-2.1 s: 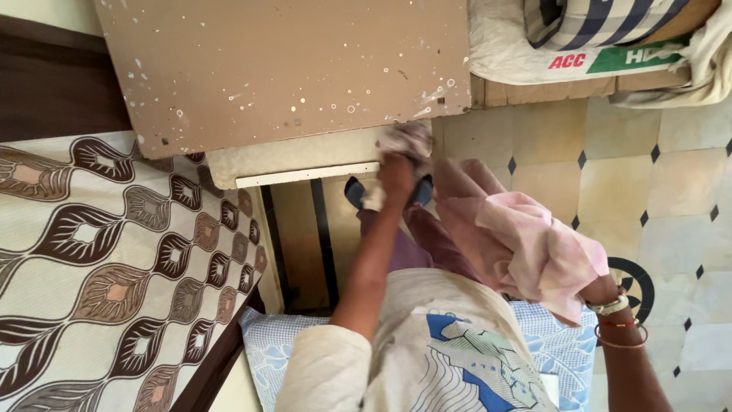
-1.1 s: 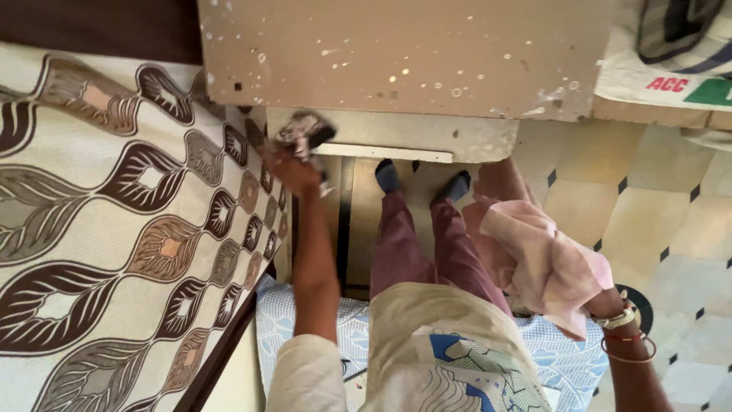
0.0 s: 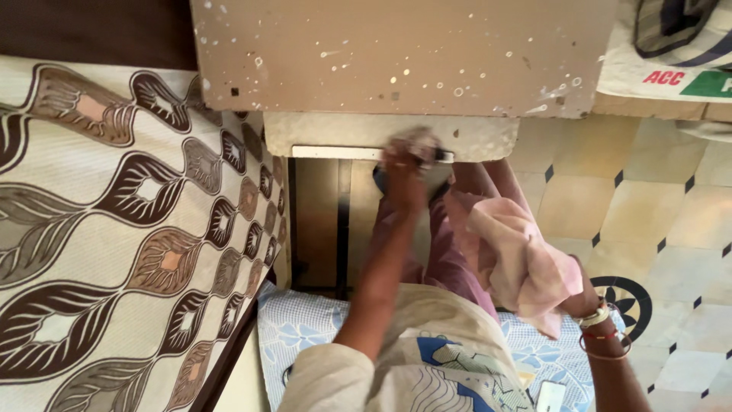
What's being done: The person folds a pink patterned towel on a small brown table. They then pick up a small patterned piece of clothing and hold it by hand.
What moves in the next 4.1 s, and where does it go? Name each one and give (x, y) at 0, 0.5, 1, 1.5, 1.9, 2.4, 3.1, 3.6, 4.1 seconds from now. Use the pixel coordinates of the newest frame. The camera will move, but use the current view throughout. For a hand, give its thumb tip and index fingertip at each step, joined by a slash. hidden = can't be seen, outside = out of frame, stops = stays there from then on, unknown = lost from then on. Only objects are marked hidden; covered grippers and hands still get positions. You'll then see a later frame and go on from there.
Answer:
pink patterned towel: (511, 250) (503, 244) (478, 247) (475, 248) (487, 246) (511, 253) (538, 265) (551, 270) (551, 261)
small dark floral cloth: (416, 151) (443, 167) (282, 133) (419, 156) (326, 142) (444, 142) (453, 142) (529, 178) (461, 143)
left hand: (410, 166)/(397, 140) (426, 172)/(427, 147) (287, 147)/(271, 131) (412, 154)/(419, 141) (322, 149)/(307, 124) (436, 151)/(438, 134) (437, 137)/(431, 116) (496, 175)/(516, 147) (441, 156)/(446, 139)
right hand: (522, 278)/(523, 252) (517, 264)/(516, 243) (493, 276)/(491, 255) (493, 276)/(494, 255) (496, 271)/(499, 248) (520, 288)/(528, 261) (546, 301)/(555, 277) (559, 296)/(566, 273) (563, 298)/(569, 272)

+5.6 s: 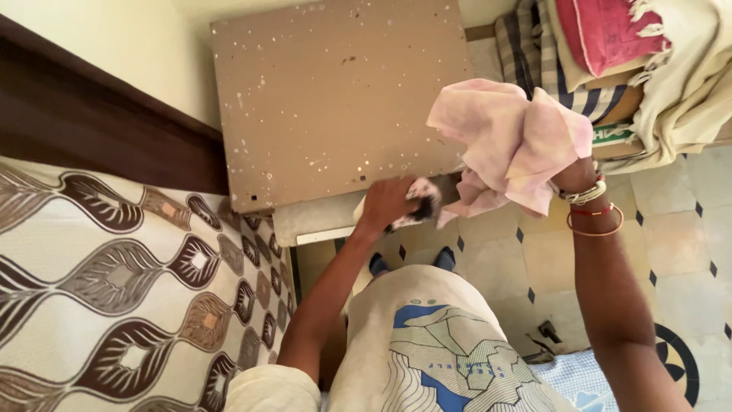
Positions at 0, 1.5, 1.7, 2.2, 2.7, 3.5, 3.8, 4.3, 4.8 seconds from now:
pink patterned towel: (511, 143) (485, 48) (469, 49) (393, 41) outside outside (336, 16) (348, 60) (343, 97)
small dark floral cloth: (416, 201) (347, 205) stops
left hand: (417, 203)/(414, 181) (387, 42)/outside outside outside outside outside (175, 54)/(186, 57) (245, 130)/(249, 131) (264, 210)/(258, 207)
right hand: (506, 132)/(529, 111) outside outside unknown

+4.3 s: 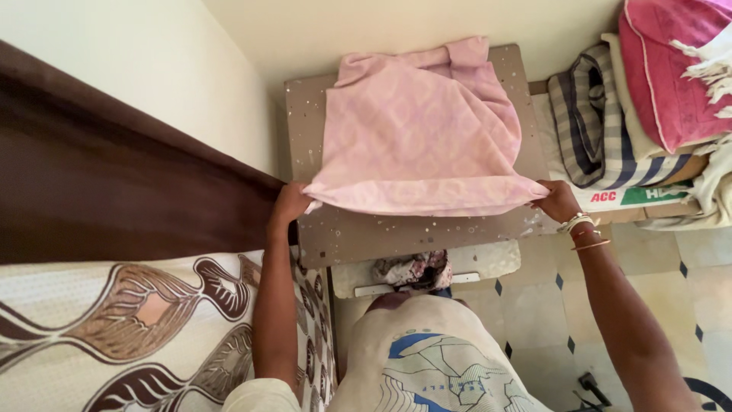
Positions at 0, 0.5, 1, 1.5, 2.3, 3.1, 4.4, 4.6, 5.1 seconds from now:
pink patterned towel: (421, 135) (409, 164) (418, 185) (423, 192) (418, 185) (395, 180) (395, 168) (400, 168) (436, 172)
left hand: (315, 196)/(317, 196) (321, 268)/(313, 263) (336, 293)/(332, 290) (335, 308)/(332, 294) (335, 256)/(313, 253) (323, 181)/(309, 166) (410, 192)/(374, 183) (406, 191)/(372, 181) (388, 190)/(379, 182)
right hand: (526, 198)/(524, 192) (534, 242)/(517, 227) (542, 273)/(523, 258) (544, 284)/(529, 265) (514, 235)/(527, 220) (443, 276)/(438, 272) (466, 102)/(485, 99) (507, 85)/(507, 98) (583, 125)/(582, 133)

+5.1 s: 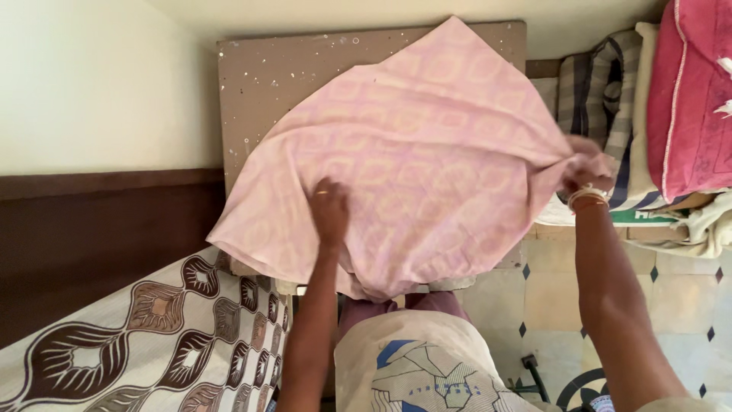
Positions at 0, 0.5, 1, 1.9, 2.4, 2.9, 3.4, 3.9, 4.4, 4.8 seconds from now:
pink patterned towel: (406, 172) (396, 177) (387, 177) (399, 192) (379, 181) (381, 144) (375, 123) (380, 118) (386, 128) (378, 143)
left hand: (344, 194)/(336, 182) (261, 212)/(222, 235) (247, 204)/(223, 206) (255, 158)/(248, 152) (285, 141)/(239, 137) (234, 120)/(228, 120) (258, 166)/(218, 157) (247, 185)/(239, 204) (227, 200)/(229, 205) (214, 234)/(213, 235)
right hand: (585, 143)/(581, 150) (494, 143)/(518, 137) (469, 121)/(480, 107) (440, 133)/(446, 124) (455, 123)/(465, 109) (482, 48)/(492, 43) (513, 128)/(542, 111) (539, 176)/(531, 193) (554, 201)/(562, 198) (546, 232)/(547, 237)

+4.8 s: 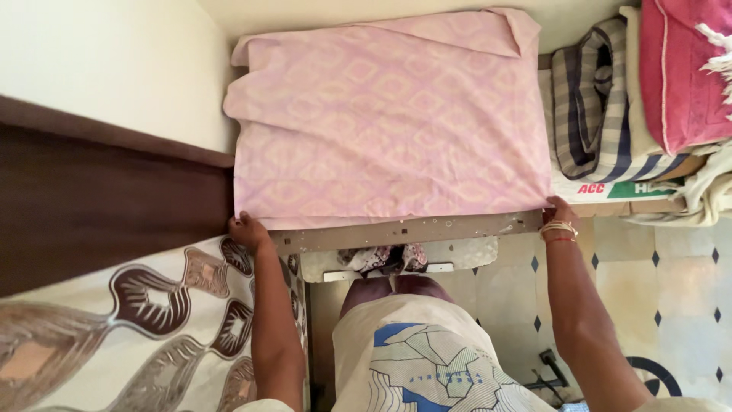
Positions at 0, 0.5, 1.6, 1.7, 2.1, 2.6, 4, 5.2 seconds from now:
pink patterned towel: (389, 120) (390, 138) (394, 148) (394, 148) (393, 142) (387, 128) (390, 116) (393, 126)
left hand: (240, 211)/(238, 215) (233, 252)/(230, 254) (258, 231)/(227, 235) (287, 210)/(255, 203) (376, 160)/(356, 132) (398, 138)/(378, 112) (389, 137)/(371, 111) (370, 47)/(347, 29)
right hand: (549, 190)/(551, 195) (549, 206)/(550, 207) (536, 206)/(559, 199) (521, 201)/(550, 188) (510, 197)/(537, 177) (461, 131)/(474, 109) (544, 9)/(542, 4) (494, 35)/(509, 12)

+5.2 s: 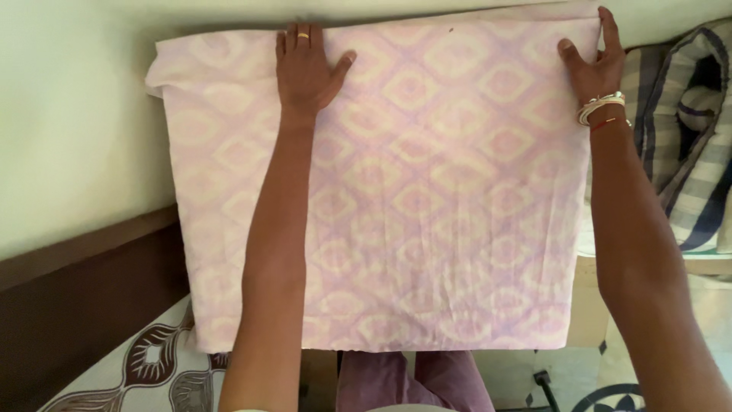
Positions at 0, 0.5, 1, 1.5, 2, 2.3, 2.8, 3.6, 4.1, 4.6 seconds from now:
pink patterned towel: (383, 185) (391, 183) (389, 186) (388, 183) (392, 180) (399, 185) (400, 191) (397, 200) (398, 204) (410, 206)
left hand: (353, 54)/(313, 16) (357, 53)/(316, 16) (361, 58)/(333, 21) (353, 62)/(324, 13) (284, 191)/(249, 161) (246, 262)/(203, 247) (220, 273)/(223, 284) (210, 277)/(216, 286) (209, 275)/(212, 281) (211, 171)/(190, 165)
right hand: (567, 44)/(605, 4) (568, 43)/(604, 2) (590, 31)/(587, 33) (592, 35)/(611, 37) (594, 169)/(631, 158) (573, 248)/(597, 252) (578, 270)/(589, 272) (572, 275)/(574, 289) (571, 278)/(576, 291) (573, 278)/(581, 287)

